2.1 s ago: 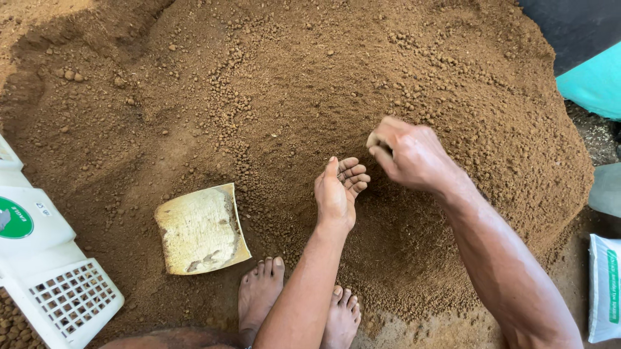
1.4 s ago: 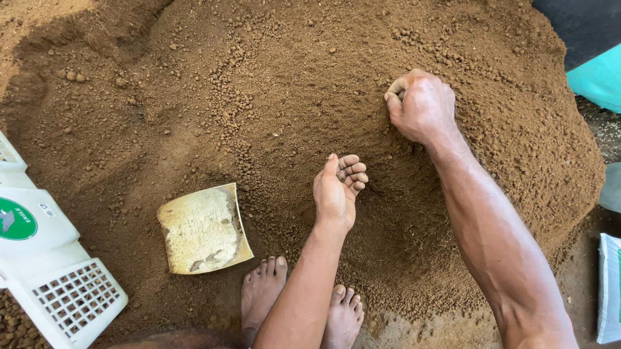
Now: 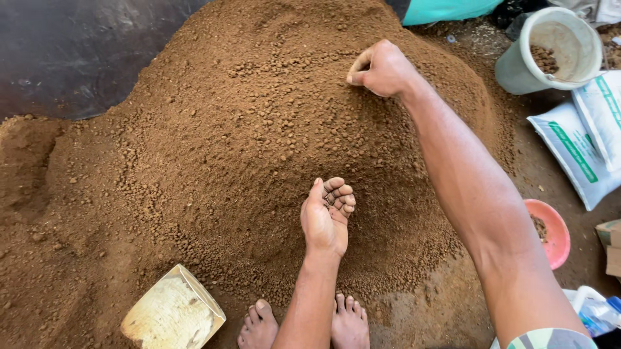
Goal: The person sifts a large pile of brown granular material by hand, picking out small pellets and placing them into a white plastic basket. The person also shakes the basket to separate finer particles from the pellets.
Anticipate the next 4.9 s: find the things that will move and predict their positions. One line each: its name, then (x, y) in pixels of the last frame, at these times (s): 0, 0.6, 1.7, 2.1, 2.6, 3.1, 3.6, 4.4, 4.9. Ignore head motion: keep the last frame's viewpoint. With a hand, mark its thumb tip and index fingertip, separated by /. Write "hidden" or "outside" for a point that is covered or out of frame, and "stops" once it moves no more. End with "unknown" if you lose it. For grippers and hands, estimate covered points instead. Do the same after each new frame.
handful of small brown pellets and debris: (329, 200) (330, 201) (365, 205) (398, 220) (406, 229) (404, 225) (404, 228) stops
left hand: (316, 180)/(338, 182) (318, 178)/(341, 182) (353, 186)/(378, 191) (390, 202)/(405, 210) (401, 209)/(419, 219) (397, 206)/(416, 216) (397, 208)/(416, 218) (401, 212)/(419, 222) (398, 214)/(417, 224)
right hand: (350, 79)/(349, 77) (376, 80)/(377, 85) (401, 182)/(399, 179) (417, 215)/(417, 210) (466, 127)/(463, 127) (456, 136)/(455, 138) (456, 139)/(453, 140) (465, 156)/(464, 157) (464, 164)/(464, 163)

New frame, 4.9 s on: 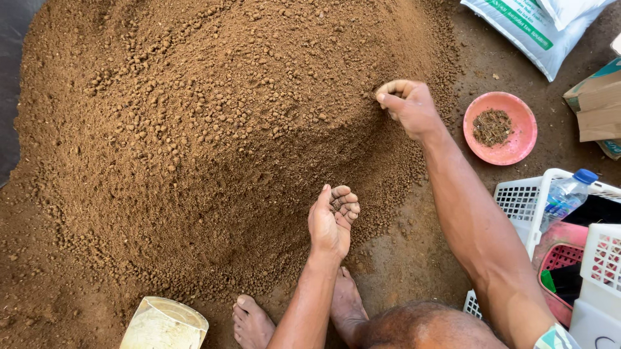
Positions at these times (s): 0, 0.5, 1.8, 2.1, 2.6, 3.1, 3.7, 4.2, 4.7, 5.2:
handful of small brown pellets and debris: (336, 205) (346, 202) (345, 210) (345, 211) (351, 217) stops
left hand: (324, 186)/(346, 190) (333, 184)/(353, 190) (335, 190)/(356, 196) (335, 191)/(356, 196) (343, 197)/(361, 204) (341, 200)/(355, 210) stops
right hand: (378, 99)/(377, 98) (359, 201)/(360, 199) (396, 90)/(394, 88) (395, 94)/(394, 93) (381, 188)/(377, 185) (391, 162)/(390, 159) (390, 165)/(390, 166) (394, 136)/(393, 136) (390, 138)/(390, 137) (391, 131)/(390, 133)

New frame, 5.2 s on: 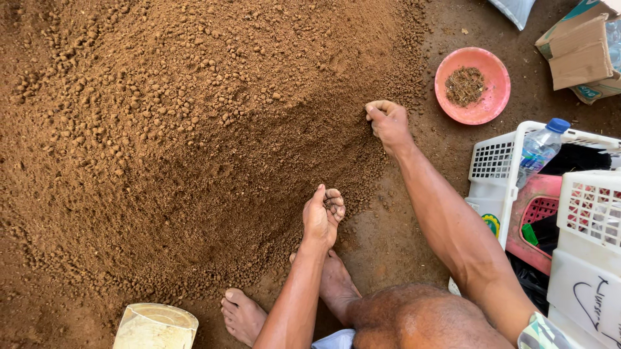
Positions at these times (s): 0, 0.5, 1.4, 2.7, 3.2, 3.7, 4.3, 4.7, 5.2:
handful of small brown pellets and debris: (329, 204) (329, 206) (322, 217) (275, 234) (276, 234) (275, 230) (273, 230) (274, 232) (280, 239)
left hand: (320, 186)/(336, 194) (322, 187)/(337, 195) (313, 200)/(326, 203) (259, 216)/(276, 221) (259, 217)/(277, 220) (258, 215)/(280, 213) (256, 216)/(278, 213) (257, 218)/(278, 216) (268, 223)/(284, 227)
right hand: (367, 108)/(366, 110) (364, 108)/(364, 110) (305, 195)/(305, 196) (247, 153)/(243, 145) (251, 153)/(251, 155) (244, 152)/(243, 154) (245, 150)/(245, 152) (263, 214)/(263, 217) (285, 198)/(285, 194)

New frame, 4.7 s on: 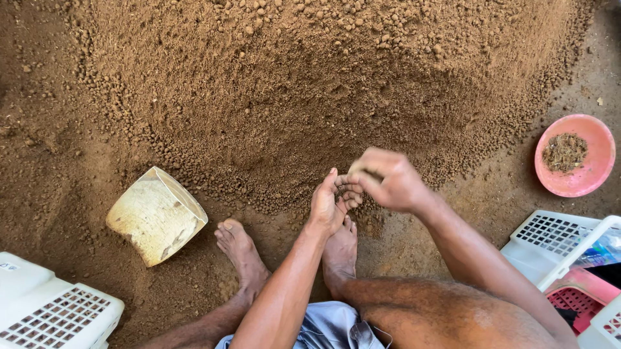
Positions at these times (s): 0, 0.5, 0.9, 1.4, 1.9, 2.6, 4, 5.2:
handful of small brown pellets and debris: (341, 192) (338, 201) (338, 202) (328, 201) (316, 200) (311, 198) (282, 200) (277, 206)
left hand: (334, 170)/(353, 180) (336, 181)/(348, 193) (335, 183)/(348, 194) (325, 182)/(337, 193) (312, 181)/(324, 191) (306, 179)/(320, 187) (269, 185)/(287, 188) (263, 192)/(280, 195)
right hand: (359, 168)/(356, 171) (372, 168)/(374, 164) (370, 171)/(370, 171) (344, 182)/(344, 178) (331, 168)/(332, 161) (319, 194)/(316, 189) (279, 164)/(280, 160) (271, 185)/(275, 184)

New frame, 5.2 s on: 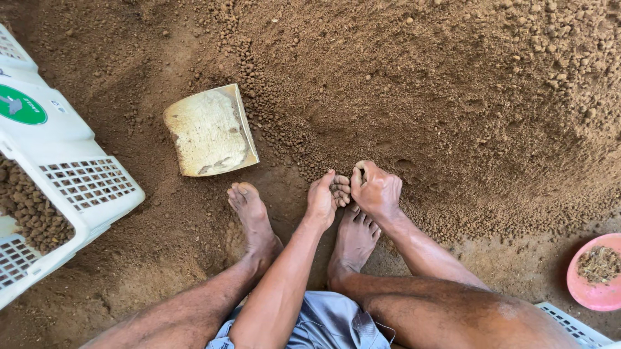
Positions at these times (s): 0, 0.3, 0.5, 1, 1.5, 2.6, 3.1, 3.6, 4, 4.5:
handful of small brown pellets and debris: (335, 189) (335, 187) (332, 186) (288, 174) (277, 173) (266, 168) (268, 163) stops
left hand: (330, 170)/(344, 181) (330, 168)/(344, 179) (327, 168)/(339, 177) (277, 160)/(292, 165) (263, 159)/(279, 160) (252, 155)/(266, 159) (254, 146)/(268, 151) stops
right hand: (355, 167)/(358, 168) (355, 169)/(358, 170) (343, 183)/(339, 178) (290, 142)/(297, 138) (278, 160)/(274, 157) (264, 150)/(259, 149) (273, 98)/(270, 102) (272, 110)/(272, 115) (267, 117)/(274, 119) (266, 115)/(276, 117)

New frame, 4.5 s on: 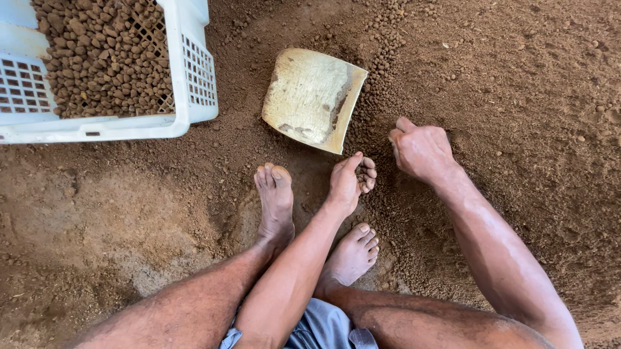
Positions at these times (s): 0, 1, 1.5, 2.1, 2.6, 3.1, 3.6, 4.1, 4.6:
handful of small brown pellets and debris: (361, 174) (364, 168) (363, 169) (355, 173) (355, 169) (352, 174) (370, 157) (385, 136) (386, 131)
left hand: (359, 153)/(370, 166) (360, 148)/(371, 158) (357, 148)/(373, 156) (351, 154)/(362, 163) (349, 152)/(361, 159) (347, 154)/(356, 156) (366, 136)/(379, 144) (379, 114)/(392, 123) (379, 110)/(393, 119)
right hand: (398, 137)/(404, 144) (370, 112)/(374, 114) (397, 143)/(391, 143) (394, 143)/(396, 147) (367, 145)/(364, 146) (353, 128)/(355, 124) (407, 115)/(399, 117) (444, 51)/(446, 50) (444, 47)/(442, 46)

